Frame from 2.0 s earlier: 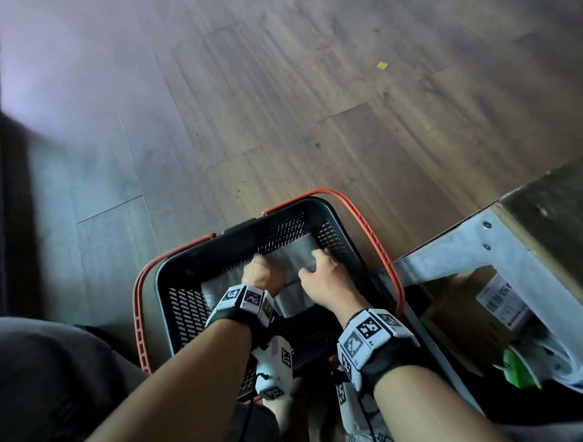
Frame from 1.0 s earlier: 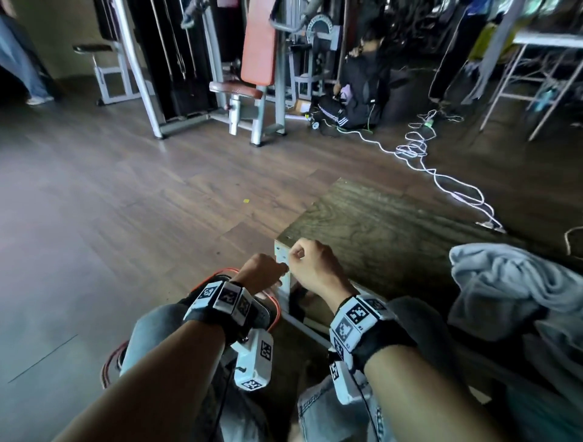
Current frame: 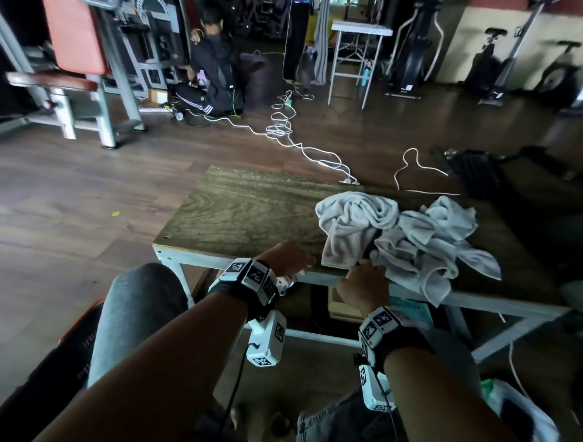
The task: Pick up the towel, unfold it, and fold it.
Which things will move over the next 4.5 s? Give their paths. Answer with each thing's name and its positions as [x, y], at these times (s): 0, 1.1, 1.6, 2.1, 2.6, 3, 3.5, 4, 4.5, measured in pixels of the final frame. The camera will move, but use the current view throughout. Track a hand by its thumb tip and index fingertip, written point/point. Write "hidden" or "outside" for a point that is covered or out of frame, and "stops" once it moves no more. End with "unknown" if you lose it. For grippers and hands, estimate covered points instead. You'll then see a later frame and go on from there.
light grey towel with checkered stripe: [353, 221] [343, 211] [334, 235] [338, 237] [333, 230] [316, 251] [336, 232] [321, 235] [317, 232]
left hand: [310, 259]/[308, 265] [303, 220]/[307, 225] [303, 176]/[301, 187] [319, 198]/[311, 208] [307, 207]/[292, 211] [309, 202]/[305, 205] [265, 187]/[270, 194] [280, 199]/[270, 204] [287, 194]/[281, 199]
right hand: [346, 282]/[354, 275] [316, 226]/[318, 214] [327, 196]/[330, 184] [348, 194]/[346, 178] [371, 182]/[358, 179] [325, 213]/[326, 201] [364, 189]/[363, 179] [340, 178]/[342, 185] [333, 169]/[335, 176]

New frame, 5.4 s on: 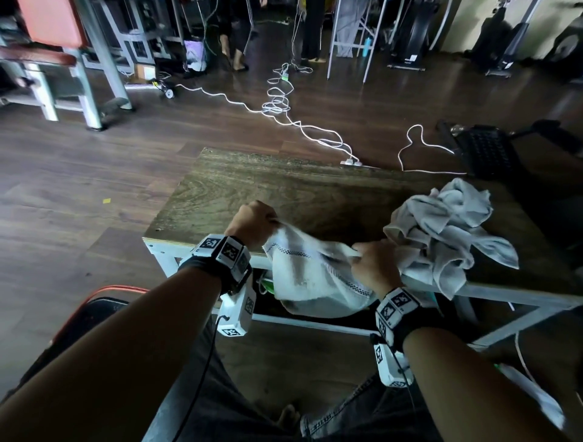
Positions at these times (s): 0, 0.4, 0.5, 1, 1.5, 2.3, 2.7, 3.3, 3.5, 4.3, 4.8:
light grey towel with checkered stripe: [314, 273] [331, 253] [333, 224] [317, 195] [319, 217] [311, 224] [306, 224] [321, 115] [319, 113] [312, 166] [310, 205]
left hand: [274, 219]/[274, 221] [298, 227]/[297, 219] [310, 209]/[314, 194] [275, 169]/[267, 180] [257, 196]/[257, 205] [271, 213]/[269, 216] [287, 219]/[286, 221] [284, 89]/[282, 93] [273, 76]/[271, 80] [251, 170]/[254, 175] [239, 196]/[242, 203]
right hand: [352, 256]/[355, 260] [354, 211]/[335, 206] [351, 161]/[327, 147] [370, 177]/[366, 172] [386, 225]/[394, 230] [352, 219]/[352, 218] [330, 222]/[327, 227] [373, 103]/[368, 104] [380, 97]/[377, 97] [374, 189]/[374, 191] [388, 212]/[386, 216]

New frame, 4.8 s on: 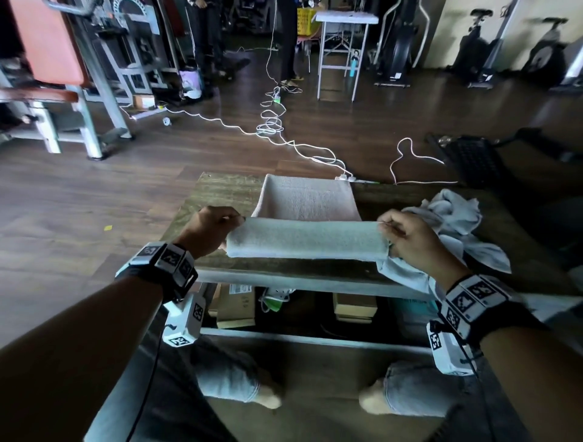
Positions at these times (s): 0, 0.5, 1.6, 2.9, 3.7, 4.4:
light grey towel with checkered stripe: [306, 223] [305, 247] [306, 236] [307, 230] [316, 227] [317, 227]
left hand: [238, 219]/[241, 225] [240, 235]/[243, 243] [270, 188]/[269, 188] [324, 205]/[323, 201] [329, 198]/[330, 195] [325, 195]/[322, 195]
right hand: [379, 226]/[378, 230] [376, 241]/[375, 245] [345, 197]/[345, 198] [327, 211]/[324, 200] [342, 194]/[337, 189] [338, 196]/[336, 191]

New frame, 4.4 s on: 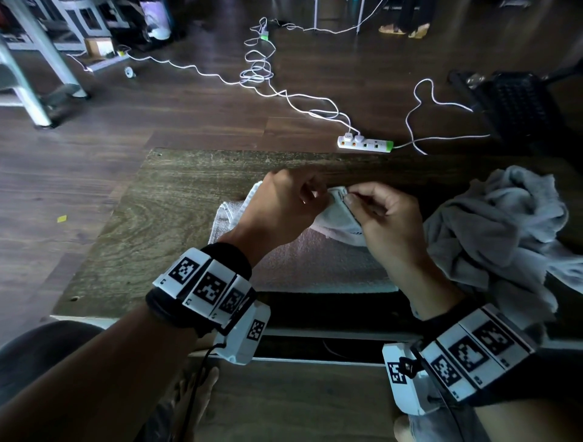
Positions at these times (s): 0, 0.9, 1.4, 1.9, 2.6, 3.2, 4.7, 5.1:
light grey towel with checkered stripe: [314, 251] [314, 251] [313, 251] [314, 252] [315, 252] [347, 256] [262, 120] [280, 283]
left hand: [326, 196]/[322, 196] [330, 197]/[325, 197] [327, 203]/[326, 201] [327, 199]/[325, 205] [320, 221]/[300, 225] [236, 201]/[232, 198] [89, 46]/[96, 55] [184, 293]/[189, 298]
right hand: [348, 196]/[346, 189] [349, 198]/[344, 195] [347, 201]/[342, 202] [339, 205]/[338, 202] [359, 201]/[357, 201] [472, 123]/[471, 134] [470, 45]/[464, 53] [408, 258]/[398, 269]

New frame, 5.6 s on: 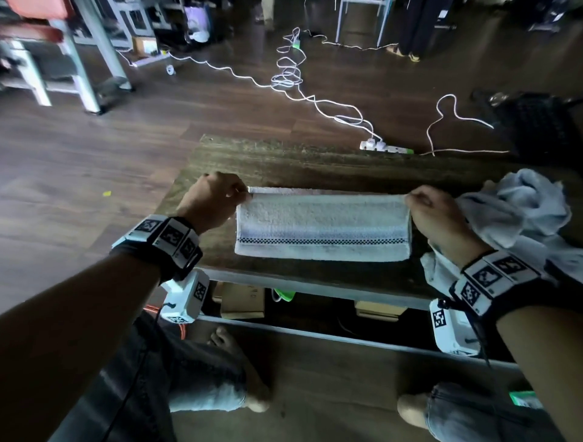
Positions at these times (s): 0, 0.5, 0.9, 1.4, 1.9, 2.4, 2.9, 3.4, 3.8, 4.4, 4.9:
light grey towel with checkered stripe: [323, 226] [318, 220] [317, 226] [327, 163] [315, 233] [317, 236] [316, 241] stops
left hand: [247, 194]/[245, 199] [258, 186]/[260, 185] [258, 189]/[253, 191] [240, 147]/[241, 148] [244, 238]/[232, 241] [244, 233]/[224, 249] [254, 238]/[245, 218] [306, 240]/[301, 227] [313, 234]/[310, 210] [300, 237]/[285, 208] [281, 236]/[264, 209]
right hand: [407, 196]/[403, 203] [382, 190]/[388, 202] [385, 201]/[385, 209] [424, 151]/[415, 143] [393, 244]/[403, 260] [402, 244]/[409, 258] [384, 242]/[391, 236] [332, 241]/[333, 249] [321, 237]/[317, 218] [333, 234]/[351, 211] [337, 235]/[371, 212]

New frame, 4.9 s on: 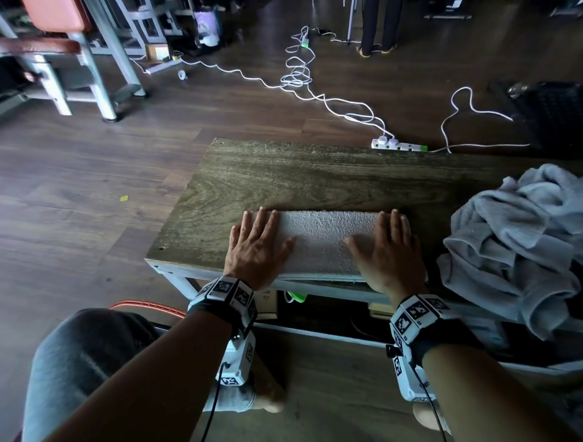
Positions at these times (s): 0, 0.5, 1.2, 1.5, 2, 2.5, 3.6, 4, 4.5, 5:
light grey towel with checkered stripe: [323, 244] [323, 244] [336, 238] [349, 234] [341, 240] [342, 239] [337, 241] [331, 250] [313, 244] [313, 244]
left hand: [293, 239]/[275, 212] [293, 236]/[272, 209] [294, 228]/[279, 229] [302, 220]/[316, 211] [307, 242]/[296, 253] [315, 229]/[306, 231] [315, 223]/[303, 224] [322, 222]/[323, 212] [357, 258]/[344, 229] [362, 257]/[346, 226]
right hand: [349, 237]/[384, 213] [345, 256]/[354, 249] [331, 304]/[331, 255] [320, 282]/[319, 252] [359, 242]/[356, 247] [367, 237]/[369, 233] [363, 245]/[369, 220] [358, 247]/[356, 251] [361, 265]/[356, 246] [355, 269]/[352, 248]

